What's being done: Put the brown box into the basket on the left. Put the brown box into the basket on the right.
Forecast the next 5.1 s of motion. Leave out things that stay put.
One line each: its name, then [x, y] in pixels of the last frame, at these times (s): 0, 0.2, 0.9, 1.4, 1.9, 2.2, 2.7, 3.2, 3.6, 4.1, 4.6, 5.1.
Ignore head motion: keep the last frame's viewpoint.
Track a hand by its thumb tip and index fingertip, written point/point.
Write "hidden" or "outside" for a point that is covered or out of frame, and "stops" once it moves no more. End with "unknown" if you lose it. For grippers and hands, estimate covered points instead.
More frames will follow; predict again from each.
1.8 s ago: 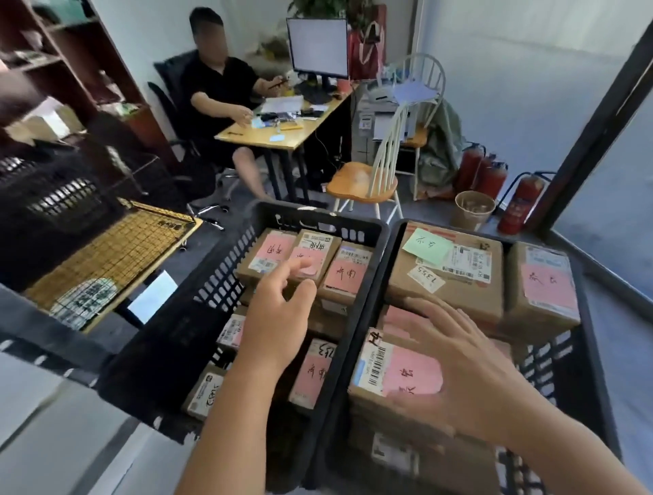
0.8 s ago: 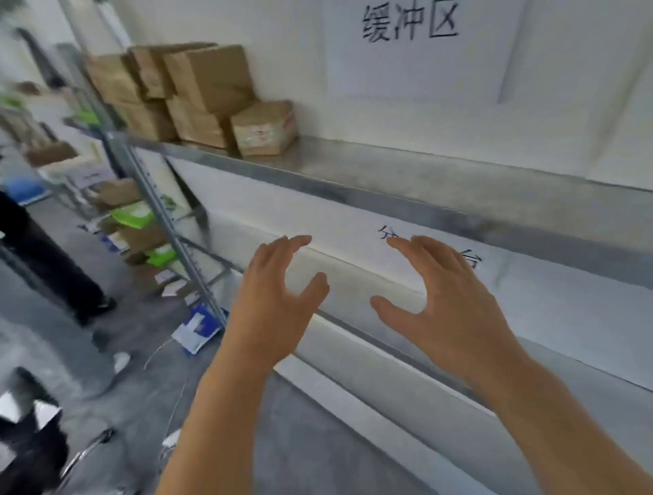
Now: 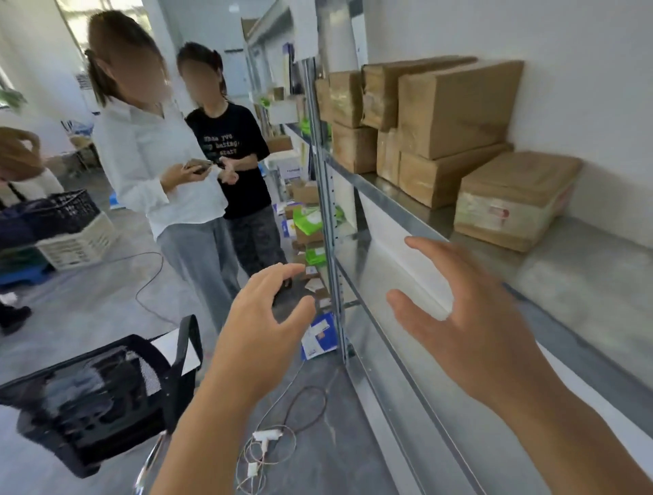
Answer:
small printed brown box with pink note: [515, 199] [515, 199] [547, 198] outside hidden hidden hidden hidden hidden hidden hidden hidden
left hand: [308, 295]/[309, 262] [356, 228]/[360, 209] [496, 161]/[512, 160] outside unknown
right hand: [392, 290]/[406, 239] [410, 233]/[421, 203] [552, 166]/[541, 162] unknown

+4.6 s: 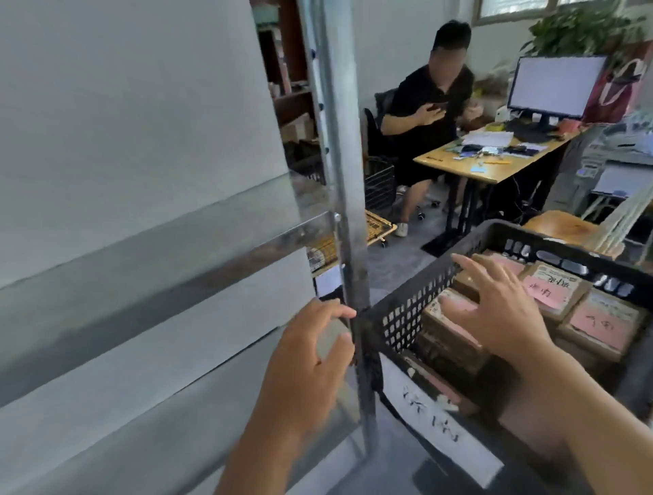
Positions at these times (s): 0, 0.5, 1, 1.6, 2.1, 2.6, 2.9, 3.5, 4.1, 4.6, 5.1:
left hand: [346, 332]/[359, 314] outside unknown
right hand: [437, 297]/[453, 251] outside unknown

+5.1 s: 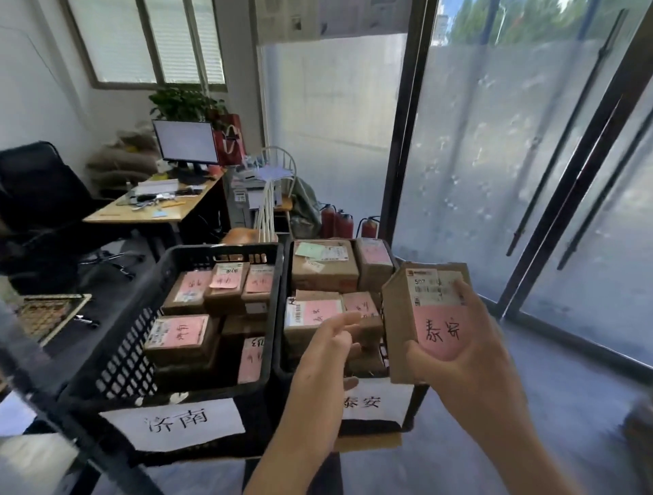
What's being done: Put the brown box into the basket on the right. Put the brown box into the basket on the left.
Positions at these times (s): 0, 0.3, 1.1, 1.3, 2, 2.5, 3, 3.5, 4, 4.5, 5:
tall brown box with pink note: [428, 322] [394, 281] [319, 267] [317, 273] stops
left hand: [350, 322]/[372, 311] [288, 267]/[304, 260] [255, 248]/[267, 246] [257, 248]/[269, 245] [141, 275]/[111, 256] unknown
right hand: [410, 350]/[458, 278] [386, 299]/[401, 253] [334, 273]/[309, 254] [331, 283]/[308, 260] [176, 255]/[148, 213] unknown

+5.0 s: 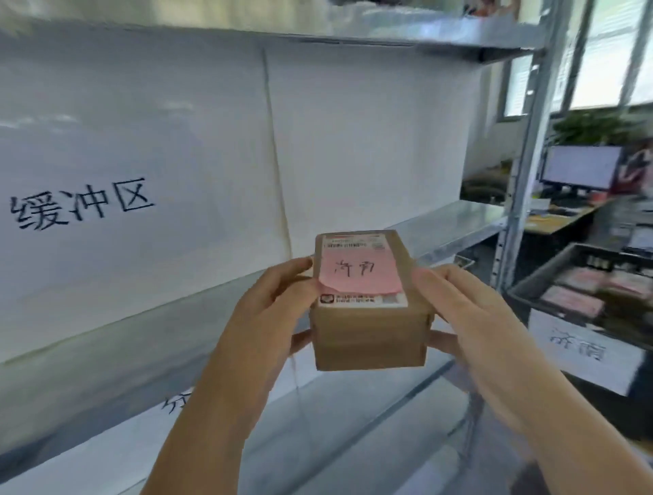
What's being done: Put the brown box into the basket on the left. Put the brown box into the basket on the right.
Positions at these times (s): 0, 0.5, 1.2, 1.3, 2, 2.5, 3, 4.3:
flat brown box with pink note: [367, 299] [607, 274] outside outside outside outside outside hidden
left hand: [311, 280]/[331, 266] [552, 274]/[569, 235] outside outside [591, 235]/[602, 234] [595, 253]/[604, 251] [605, 253]/[616, 251] [539, 326]/[487, 285]
right hand: [410, 272]/[396, 285] outside outside outside outside [623, 310]/outside [623, 316]/outside [547, 324]/[501, 271]

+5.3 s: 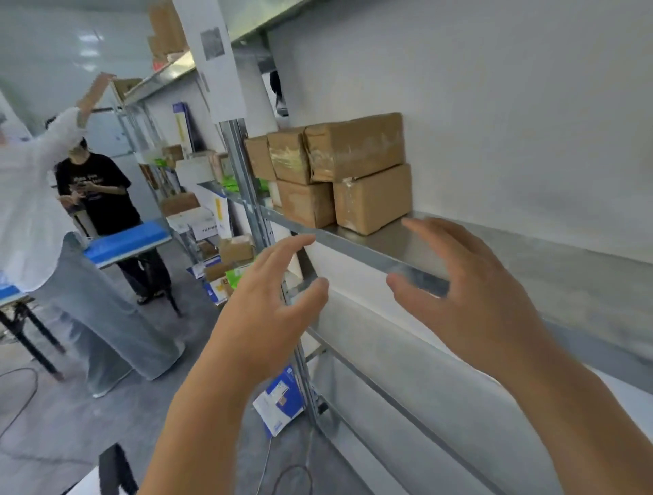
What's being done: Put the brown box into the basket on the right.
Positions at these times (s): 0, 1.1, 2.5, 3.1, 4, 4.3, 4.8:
long worn brown box with pink note: [355, 146] [381, 166] outside hidden hidden hidden hidden
left hand: [324, 273]/[317, 228] [321, 117]/[326, 107] [543, 164]/[550, 190] unknown
right hand: [394, 274]/[405, 218] [349, 114]/[353, 141] [523, 273]/[590, 238] unknown

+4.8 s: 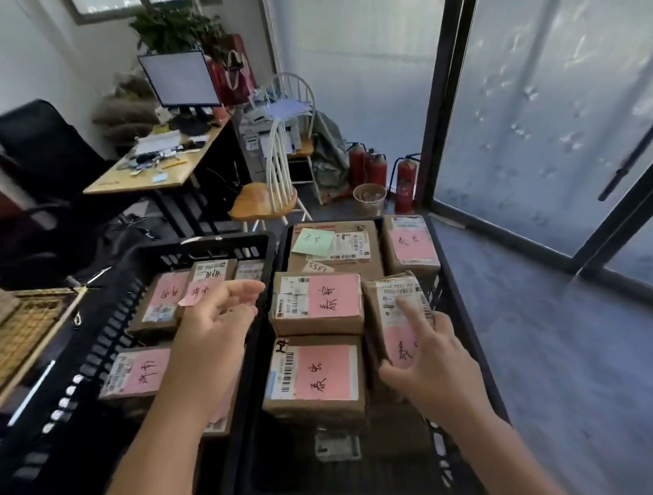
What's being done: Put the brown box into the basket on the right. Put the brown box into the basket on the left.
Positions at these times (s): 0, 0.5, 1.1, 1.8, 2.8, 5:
long worn brown box with pink note: [400, 322] [402, 332] [391, 336] hidden hidden hidden
left hand: [250, 302]/[269, 282] [282, 281]/[300, 268] [274, 288]/[291, 273] [185, 345]/[173, 278] unknown
right hand: [380, 363]/[399, 295] [385, 356]/[396, 298] [363, 355]/[394, 305] [274, 327]/[287, 234] unknown

